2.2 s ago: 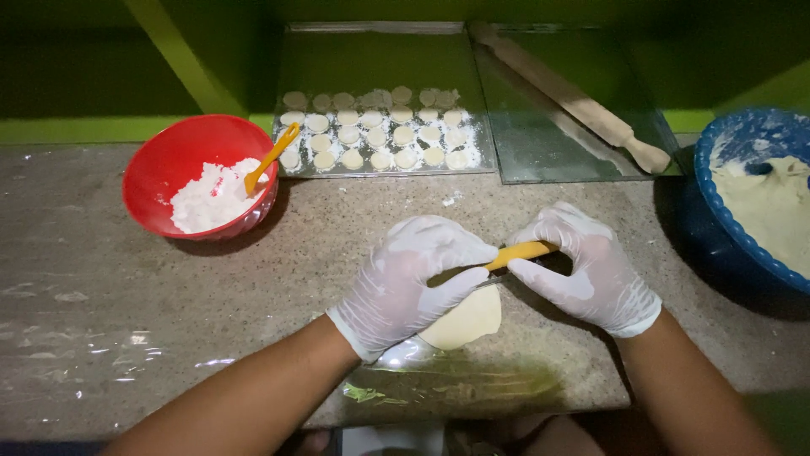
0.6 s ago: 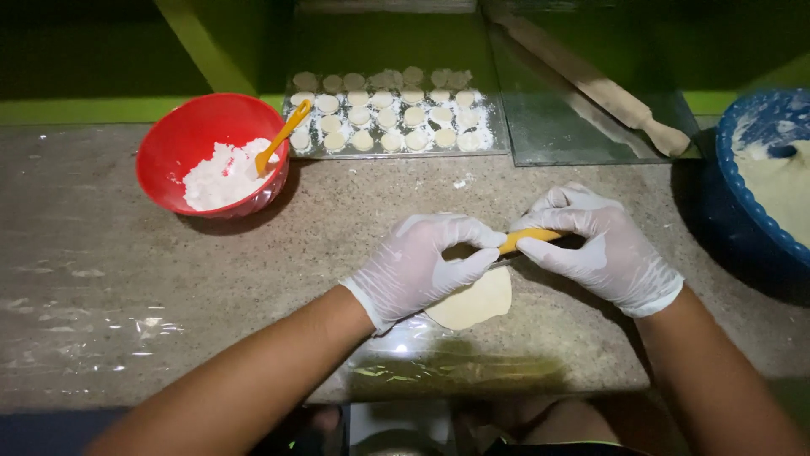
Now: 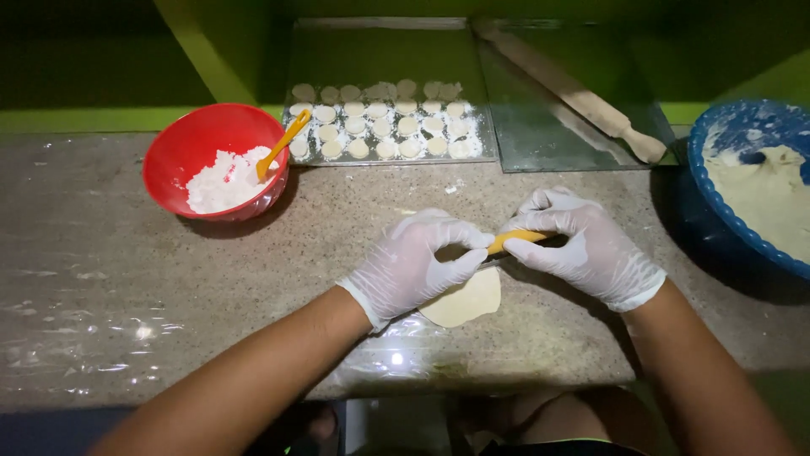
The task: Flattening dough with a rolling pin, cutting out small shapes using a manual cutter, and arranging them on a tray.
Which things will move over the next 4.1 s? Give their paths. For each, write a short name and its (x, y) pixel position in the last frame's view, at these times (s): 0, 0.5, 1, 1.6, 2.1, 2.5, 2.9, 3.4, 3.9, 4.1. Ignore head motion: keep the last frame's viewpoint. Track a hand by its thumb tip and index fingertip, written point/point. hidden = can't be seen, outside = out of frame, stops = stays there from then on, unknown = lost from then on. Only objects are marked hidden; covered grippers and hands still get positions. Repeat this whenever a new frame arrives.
metal dough cutter with yellow handle: (516, 243) (516, 243) (510, 241) (527, 219) (530, 227) (526, 229) (506, 203) stops
flattened dough sheet: (464, 298) (464, 298) (464, 298) (464, 298) (464, 298) (464, 298) (464, 298) (451, 274) stops
left hand: (480, 255)/(482, 256) (479, 254)/(479, 256) (479, 254)/(494, 223) (459, 244)/(477, 221) (448, 242)/(448, 212) (448, 239)/(452, 217) (443, 236)/(459, 213) (460, 235)/(457, 243) (451, 243)/(456, 247) (447, 241)/(454, 247)
right hand: (504, 253)/(503, 237) (504, 251)/(504, 239) (503, 253)/(506, 224) (536, 206)/(534, 206) (535, 212)/(549, 228) (543, 205)/(544, 209) (589, 222)/(566, 205) (494, 262)/(476, 184) (485, 279)/(443, 232) (486, 286)/(454, 241)

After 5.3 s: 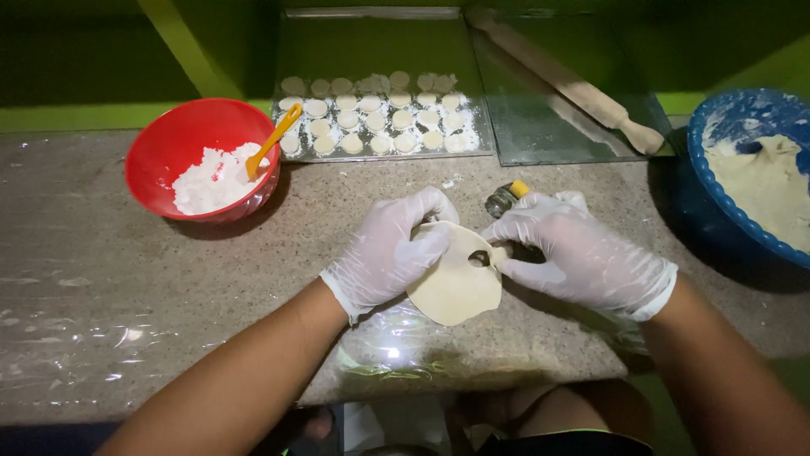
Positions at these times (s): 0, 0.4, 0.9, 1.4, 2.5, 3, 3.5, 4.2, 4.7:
flattened dough sheet: (456, 277) (457, 278) (457, 282) (460, 288) (460, 290) (461, 294) (464, 296) (465, 297) (452, 288)
small dough disc: (499, 256) (500, 244) (493, 252) hidden (480, 263) (488, 259) (491, 258) (520, 253) (494, 255)
left hand: (451, 234)/(450, 238) (453, 241)/(450, 240) (450, 245)/(466, 244) (463, 277)/(451, 266) (453, 256)/(469, 250) (478, 264)/(481, 265) (478, 272)/(483, 266) (479, 278)/(483, 273) (483, 243)/(483, 215)
right hand: (500, 268)/(499, 258) (497, 252)/(489, 242) (504, 259)/(492, 251) (489, 258)/(477, 239) (489, 265)/(485, 269) (482, 267)/(475, 267) (497, 262)/(495, 262) (524, 256)/(516, 262) (496, 260)/(481, 256)

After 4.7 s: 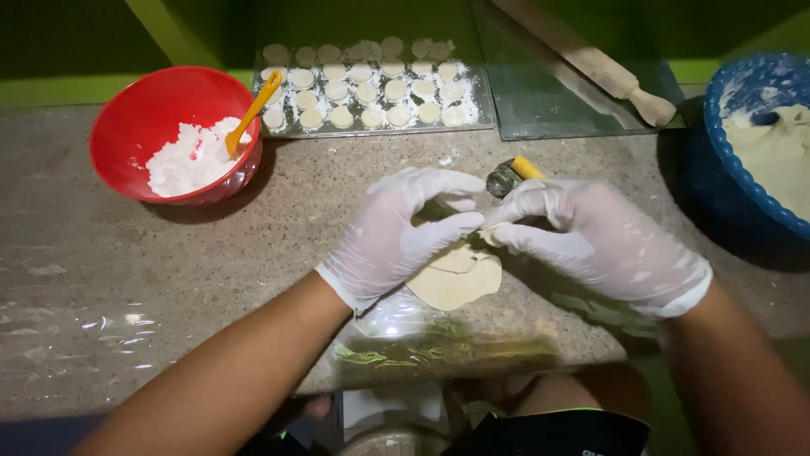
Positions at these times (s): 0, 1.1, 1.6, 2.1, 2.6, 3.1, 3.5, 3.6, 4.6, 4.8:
small dough disc: (492, 234) (482, 200) (475, 193) (442, 161) (440, 169) (439, 164) (467, 153) (488, 137) (450, 47) (452, 50)
left hand: (480, 221)/(481, 191) (451, 190)/(469, 178) (463, 198)/(479, 174) (441, 166)/(449, 170) (442, 175)/(435, 146) (440, 190)/(438, 139) (437, 182)/(445, 160) (426, 190)/(450, 184) (426, 193)/(438, 180) (427, 197)/(438, 181)
right hand: (494, 239)/(478, 235) (484, 204)/(477, 190) (485, 193)/(484, 166) (446, 168)/(442, 153) (445, 161)/(441, 158) (442, 176)/(442, 167) (471, 150)/(471, 147) (492, 127)/(490, 125) (450, 48)/(450, 44) (459, 51)/(452, 50)

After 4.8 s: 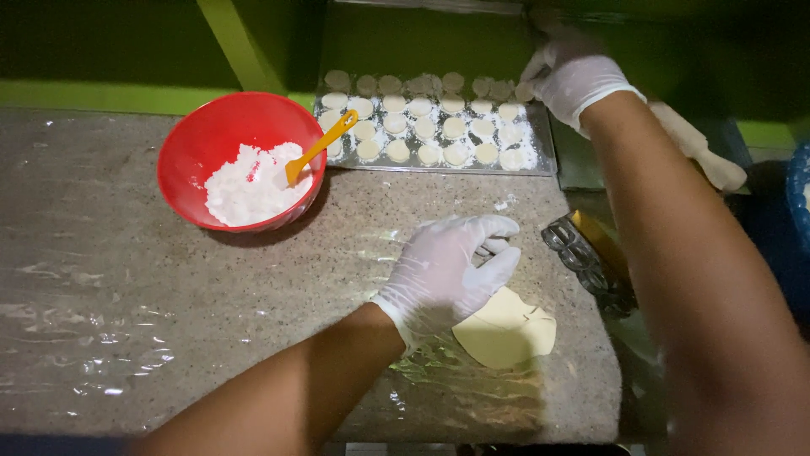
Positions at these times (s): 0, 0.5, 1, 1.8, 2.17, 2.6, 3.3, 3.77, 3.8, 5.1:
metal dough cutter with yellow handle: (590, 260) (590, 260) (590, 260) (590, 260) (590, 260) (618, 259) (654, 288) (622, 362) (621, 361) (645, 364)
flattened dough sheet: (504, 328) (504, 328) (494, 321) (509, 318) (511, 307) (527, 333) stops
left hand: (509, 254)/(516, 234) (503, 249)/(514, 244) (499, 238)/(516, 222) (515, 251)/(520, 239) (500, 267)/(516, 228) (530, 309)/(553, 288) (534, 285)/(550, 273) (559, 342)/(574, 314) (560, 340)/(572, 312) (544, 350)/(552, 332)
right hand: (531, 92)/(523, 91) (520, 71)/(517, 55) (524, 354)/(527, 319) (525, 274)/(530, 268) (559, 267)/(568, 243) (615, 270)/(628, 244) (665, 272)/(647, 231) (622, 371)/(611, 317) (620, 372)/(609, 317) (747, 334)/(715, 315)

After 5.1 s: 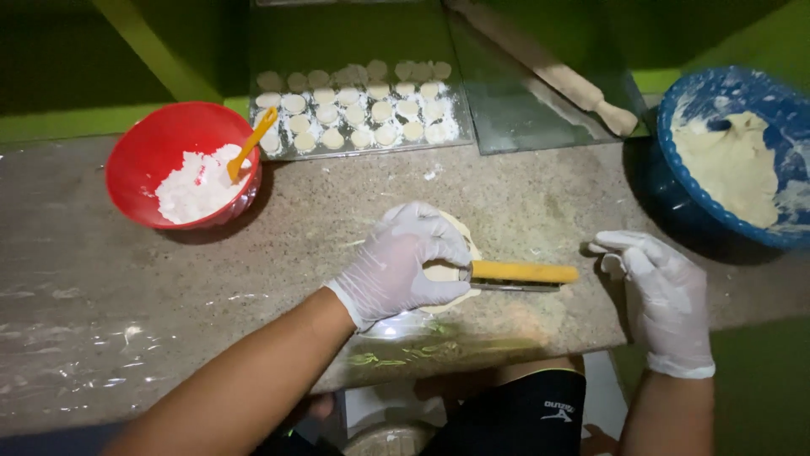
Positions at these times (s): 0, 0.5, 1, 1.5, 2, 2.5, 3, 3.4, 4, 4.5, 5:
metal dough cutter with yellow handle: (519, 275) (522, 276) (524, 267) (519, 268) (523, 271) (525, 273) (526, 273) (525, 273) (527, 270) (518, 255) (536, 218)
left hand: (466, 287)/(472, 271) (473, 277)/(481, 251) (483, 271)/(489, 263) (480, 270)/(485, 266) (479, 267)/(487, 264) (479, 270)/(486, 271) (481, 271)/(489, 268) (478, 276)/(487, 267) (481, 268)/(489, 269) (466, 241)/(480, 208) (434, 228)/(427, 208)
right hand: (625, 248)/(604, 237) (573, 286)/(575, 253) (564, 291)/(566, 263) (562, 289)/(564, 258) (563, 288)/(563, 258) (562, 284)/(559, 255) (565, 283)/(557, 257) (564, 285)/(561, 268) (565, 280)/(558, 267) (550, 262)/(533, 232) (561, 210)/(555, 200)

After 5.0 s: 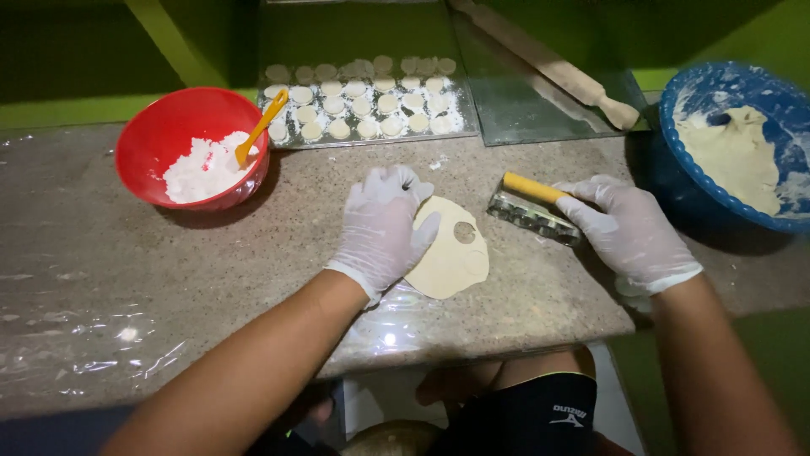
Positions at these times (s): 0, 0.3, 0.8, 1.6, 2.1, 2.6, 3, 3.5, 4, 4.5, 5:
flattened dough sheet: (448, 251) (448, 251) (451, 262) (448, 270) (446, 270) (447, 267) (441, 269) (444, 271) (451, 273) stops
small dough disc: hidden hidden hidden hidden hidden hidden (475, 264) (482, 262) (502, 255) stops
left hand: (435, 219)/(428, 201) (429, 209)/(427, 197) (469, 250)/(482, 240) (473, 242)/(497, 230) (447, 250)/(477, 233) (447, 246)/(473, 232) (448, 243)/(474, 233) (461, 251)/(478, 246) (470, 260)/(485, 252) (494, 276)/(472, 250) (482, 267)/(479, 266)
right hand: (562, 202)/(555, 193) (552, 207)/(558, 184) (487, 252)/(484, 217) (476, 251)/(488, 188) (492, 262)/(483, 192) (482, 271)/(474, 197) (480, 266)/(468, 199) (482, 267)/(477, 210) (494, 267)/(483, 230) (490, 279)/(479, 248) (497, 277)/(487, 250)

